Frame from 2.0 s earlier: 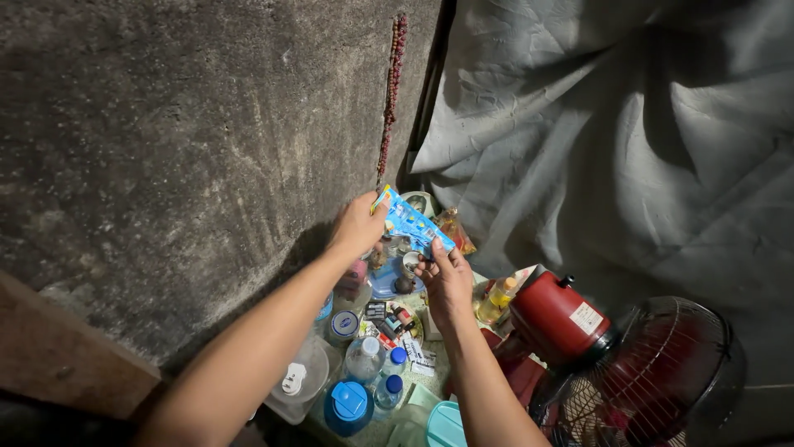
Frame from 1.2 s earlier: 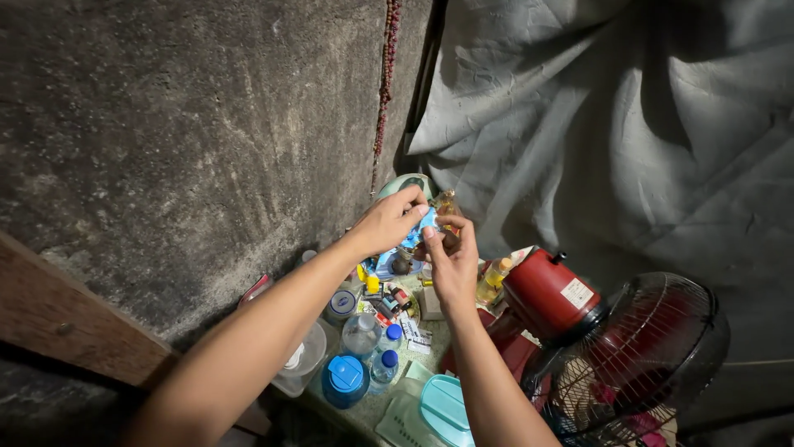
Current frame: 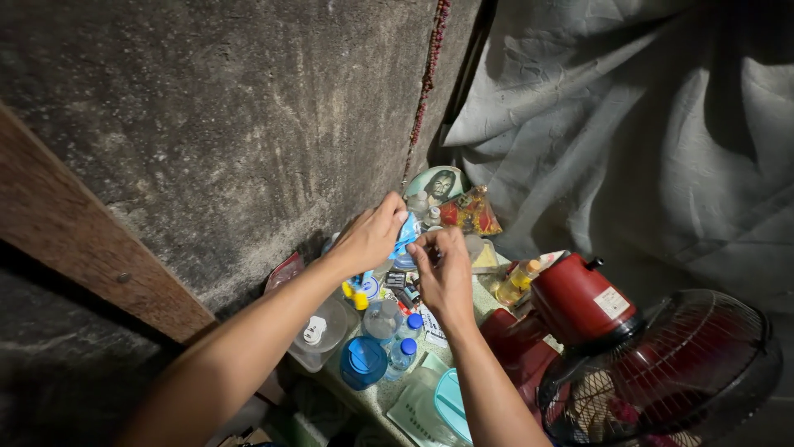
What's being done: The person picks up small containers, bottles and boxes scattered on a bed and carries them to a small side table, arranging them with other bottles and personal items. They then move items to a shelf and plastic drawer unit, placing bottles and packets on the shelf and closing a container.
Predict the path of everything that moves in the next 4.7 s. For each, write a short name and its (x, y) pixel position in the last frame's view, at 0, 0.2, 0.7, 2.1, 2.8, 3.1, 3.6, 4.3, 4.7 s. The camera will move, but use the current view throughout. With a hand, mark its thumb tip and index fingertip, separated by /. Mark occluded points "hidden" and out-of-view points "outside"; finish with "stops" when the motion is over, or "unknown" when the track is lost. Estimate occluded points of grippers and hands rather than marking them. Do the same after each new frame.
blue and yellow Cheezee spout pouch: (390, 252) (366, 258) (346, 262) (345, 263) (341, 256) (332, 271) (302, 288) (291, 286) (283, 294)
left hand: (403, 213)/(398, 211) (378, 218)/(374, 220) (364, 226)/(359, 227) (325, 245)/(319, 253) (353, 234)/(342, 223) (324, 272)/(312, 257) (292, 303)/(275, 289) (273, 290)/(281, 263) (266, 299)/(272, 273)
right hand: (409, 246)/(421, 244) (391, 260)/(399, 259) (368, 265)/(384, 274) (375, 226)/(381, 240) (370, 249)/(374, 231) (352, 258)/(354, 250) (324, 271)/(324, 263) (328, 276)/(326, 268) (323, 319)/(317, 294)

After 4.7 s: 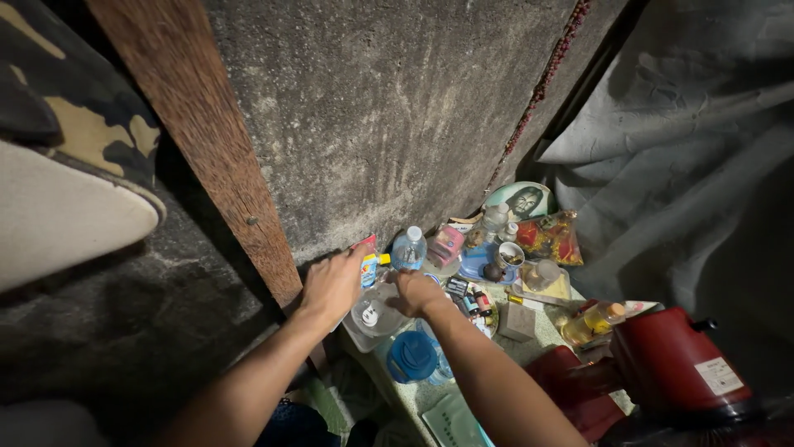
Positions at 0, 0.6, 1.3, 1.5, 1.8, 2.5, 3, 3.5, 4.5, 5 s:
blue and yellow Cheezee spout pouch: (368, 269) (375, 268) (407, 264) (408, 262) (411, 263) (405, 268) (402, 272) (392, 253) stops
small white box: (517, 322) (517, 322) (517, 322) (517, 322) (517, 322) (517, 322) (517, 322) (517, 322) (525, 293) (531, 304)
left hand: (350, 271)/(360, 249) (357, 270)/(365, 251) (392, 258)/(400, 246) (395, 256)/(403, 243) (398, 251)/(407, 242) (394, 252)/(405, 244) (394, 261)/(405, 240) (464, 238)/(458, 219) (516, 237)/(514, 232) (512, 242)/(509, 239)
right hand: (389, 305)/(388, 280) (386, 324)/(381, 294) (450, 295)/(441, 280) (447, 295)/(443, 280) (452, 290)/(451, 278) (489, 287)/(490, 272) (498, 298)/(501, 291) (491, 263)/(493, 279) (515, 295)/(542, 297) (540, 298)/(547, 310)

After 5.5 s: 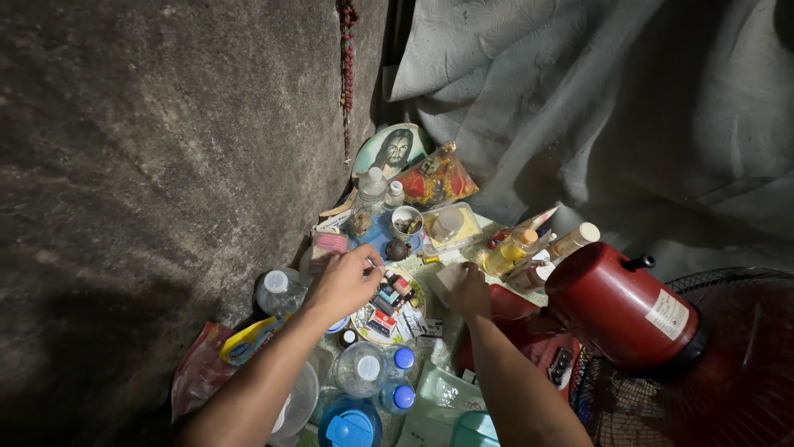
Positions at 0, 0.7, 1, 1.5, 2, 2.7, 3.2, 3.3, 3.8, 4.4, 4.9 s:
left hand: (380, 268)/(375, 263) (393, 255)/(382, 264) (478, 263)/(479, 224) (479, 233)/(479, 244) (453, 334)/(453, 324) (457, 342)/(454, 332) (464, 351)/(470, 348) (466, 358)/(469, 358) (481, 377)/(487, 374) (438, 325)/(440, 321) (401, 318)/(411, 309)
right hand: (439, 286)/(467, 266) (459, 272)/(477, 260) (487, 228)/(457, 215) (447, 339)/(456, 306) (499, 366)/(512, 347) (502, 366)/(509, 347) (511, 353)/(509, 345) (508, 354)/(506, 343) (500, 359)/(500, 344) (493, 354)/(497, 342) (482, 346)/(485, 336)

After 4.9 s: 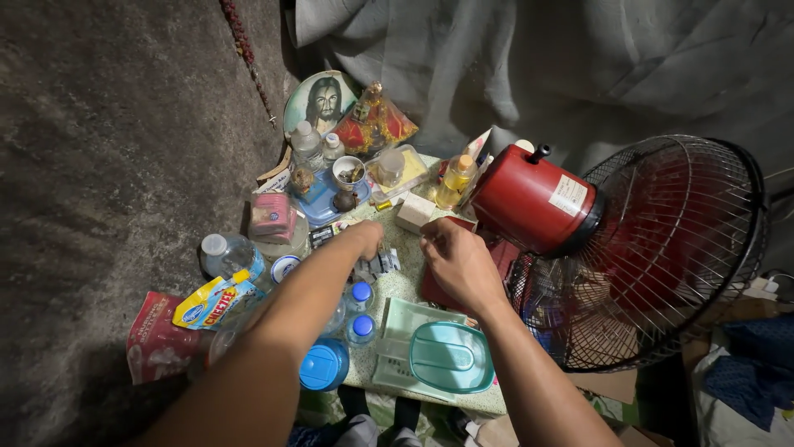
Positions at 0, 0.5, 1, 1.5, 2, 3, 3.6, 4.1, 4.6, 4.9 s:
left hand: (366, 255)/(374, 245) (366, 260)/(374, 247) (383, 244)/(383, 231) (395, 285)/(390, 268) (390, 436)/(385, 430) outside outside unknown
right hand: (423, 241)/(427, 234) (434, 247)/(439, 239) (431, 269)/(438, 262) (454, 357)/(451, 334) outside outside outside unknown

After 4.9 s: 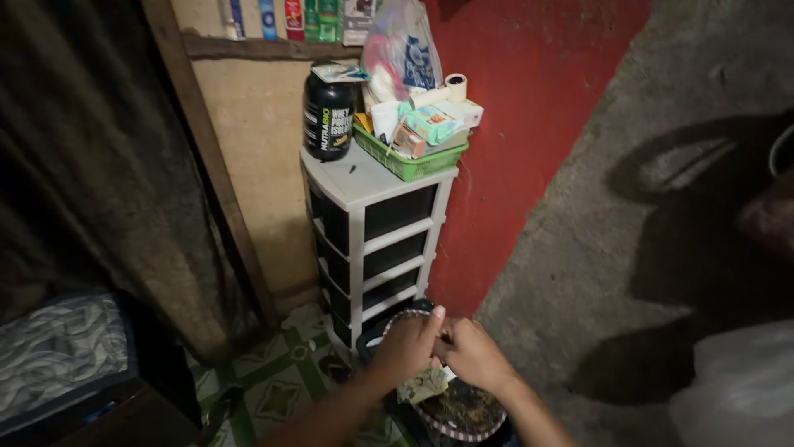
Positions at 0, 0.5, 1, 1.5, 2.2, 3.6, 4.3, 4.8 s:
clear bottle with white flip cap and purple label: (233, 17) (233, 17) (233, 17) (233, 17) (233, 17) (233, 17) (233, 17) outside
left hand: (435, 310)/(435, 348) (400, 256)/(399, 289) (324, 185)/(332, 196) (298, 144)/(307, 152) (314, 94)/(319, 104) unknown
right hand: (435, 344)/(430, 346) (397, 283)/(392, 285) (327, 208)/(322, 200) (295, 143)/(294, 138) (317, 99)/(317, 96) (376, 106)/(383, 95) outside outside

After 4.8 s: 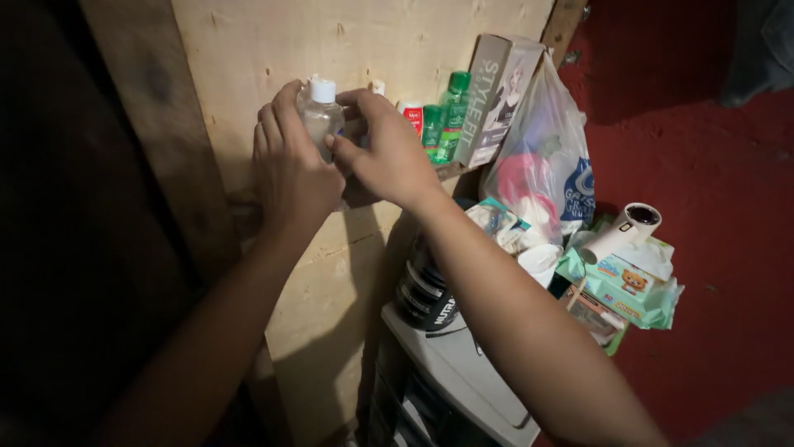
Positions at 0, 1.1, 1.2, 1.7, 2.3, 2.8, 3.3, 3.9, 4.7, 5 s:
clear bottle with white flip cap and purple label: (320, 128) (331, 136) (338, 138) (345, 141) (324, 141) (328, 156) (327, 192) (300, 204) (334, 257) (462, 302)
left hand: (327, 147)/(298, 87) (347, 166)/(308, 105) (342, 170)/(306, 98) (356, 176)/(294, 99) (338, 172)/(281, 101) (340, 192)/(300, 121) (340, 224)/(319, 172) (324, 237)/(300, 174) (363, 290)/(343, 223) (483, 332)/(476, 265)
right hand: (330, 140)/(342, 99) (326, 140)/(339, 89) (323, 144)/(342, 92) (333, 146)/(356, 95) (366, 110)/(377, 89) (378, 119)/(378, 80) (359, 117)/(364, 71) (289, 212)/(288, 177) (312, 288)/(313, 234) (452, 330)/(454, 273)

